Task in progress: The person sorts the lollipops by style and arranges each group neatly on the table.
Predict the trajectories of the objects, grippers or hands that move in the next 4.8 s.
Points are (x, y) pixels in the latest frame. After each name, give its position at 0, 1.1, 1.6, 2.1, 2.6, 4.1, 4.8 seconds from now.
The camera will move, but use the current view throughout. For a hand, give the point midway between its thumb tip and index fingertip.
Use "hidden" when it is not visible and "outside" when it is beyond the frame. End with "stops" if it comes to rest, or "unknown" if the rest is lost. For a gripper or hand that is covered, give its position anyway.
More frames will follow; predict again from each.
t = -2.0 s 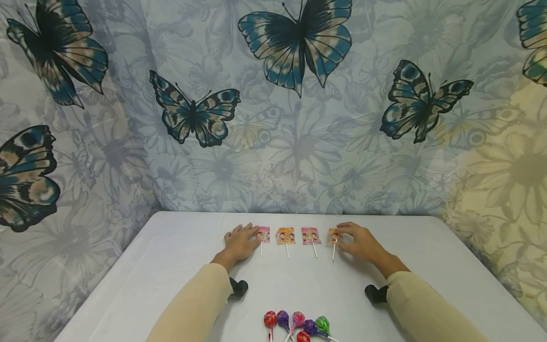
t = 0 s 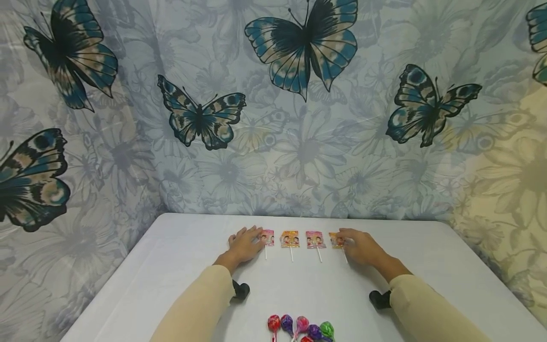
red round lollipop: (274, 326) (274, 326) (274, 326) (274, 326) (274, 326) (271, 314) (258, 279)
left hand: (270, 236) (275, 248) (277, 272) (281, 290) (285, 309) (283, 312) (269, 277)
right hand: (348, 242) (348, 258) (343, 281) (338, 301) (332, 319) (330, 328) (329, 329)

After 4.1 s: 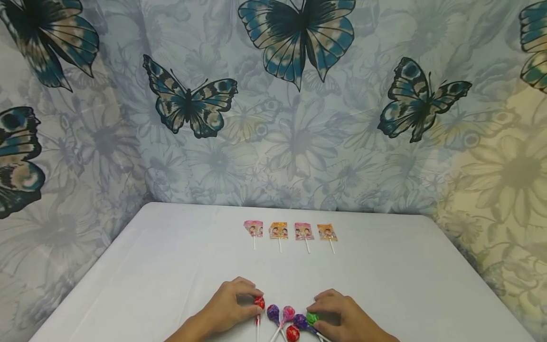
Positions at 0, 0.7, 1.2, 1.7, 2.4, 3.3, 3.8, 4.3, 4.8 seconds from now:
red round lollipop: (259, 306) (247, 271) (247, 256) (248, 258) stops
green round lollipop: (312, 319) (312, 319) (312, 319) (312, 319) (312, 319) (313, 320) (314, 315) (317, 301) (311, 281)
left hand: (271, 304) (258, 269) (257, 254) (257, 255) (256, 258) stops

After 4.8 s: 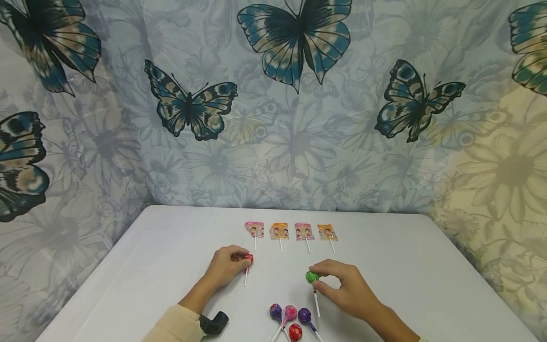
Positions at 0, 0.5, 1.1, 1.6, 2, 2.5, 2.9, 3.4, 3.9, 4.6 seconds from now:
green round lollipop: (312, 279) (295, 263) (276, 259) (268, 260) (266, 264) stops
right hand: (318, 280) (300, 263) (282, 256) (274, 261) (271, 263) (269, 263) (270, 263) (270, 263) (275, 258) (286, 255)

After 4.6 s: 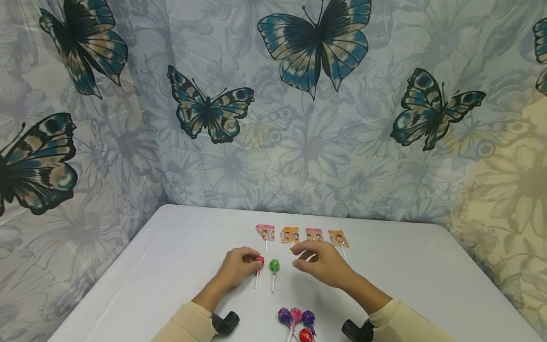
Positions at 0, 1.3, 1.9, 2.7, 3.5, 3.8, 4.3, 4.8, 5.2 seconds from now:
purple round lollipop: (309, 319) (309, 319) (309, 319) (310, 321) (310, 321) (312, 319) (312, 316) (312, 310) (313, 302)
right hand: (298, 259) (319, 292) (320, 301) (314, 320) (315, 323) (315, 321) (315, 318) (317, 312) (317, 302)

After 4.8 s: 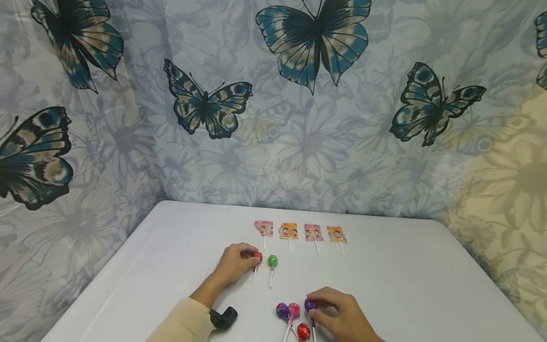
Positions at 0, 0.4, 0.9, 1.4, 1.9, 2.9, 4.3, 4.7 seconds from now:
purple round lollipop: (310, 306) (310, 297) (307, 276) (301, 265) (292, 261) stops
right hand: (314, 307) (315, 298) (311, 276) (306, 263) (297, 259) (293, 264) (299, 260) (304, 258)

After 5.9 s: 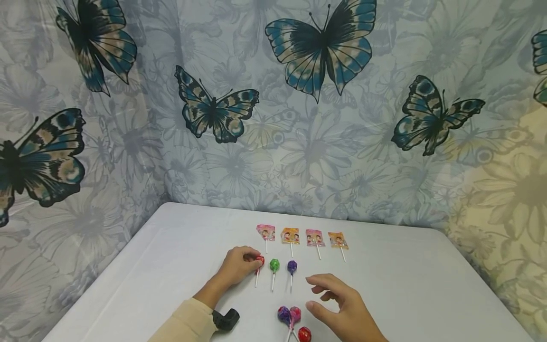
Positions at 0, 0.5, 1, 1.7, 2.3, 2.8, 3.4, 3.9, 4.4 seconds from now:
red round lollipop: (304, 334) (304, 334) (304, 334) (303, 334) (306, 321) (313, 306) (323, 280) (318, 264) (313, 259)
right hand: (312, 292) (307, 310) (305, 326) (307, 336) (308, 320) (315, 305) (327, 277) (323, 261) (319, 257)

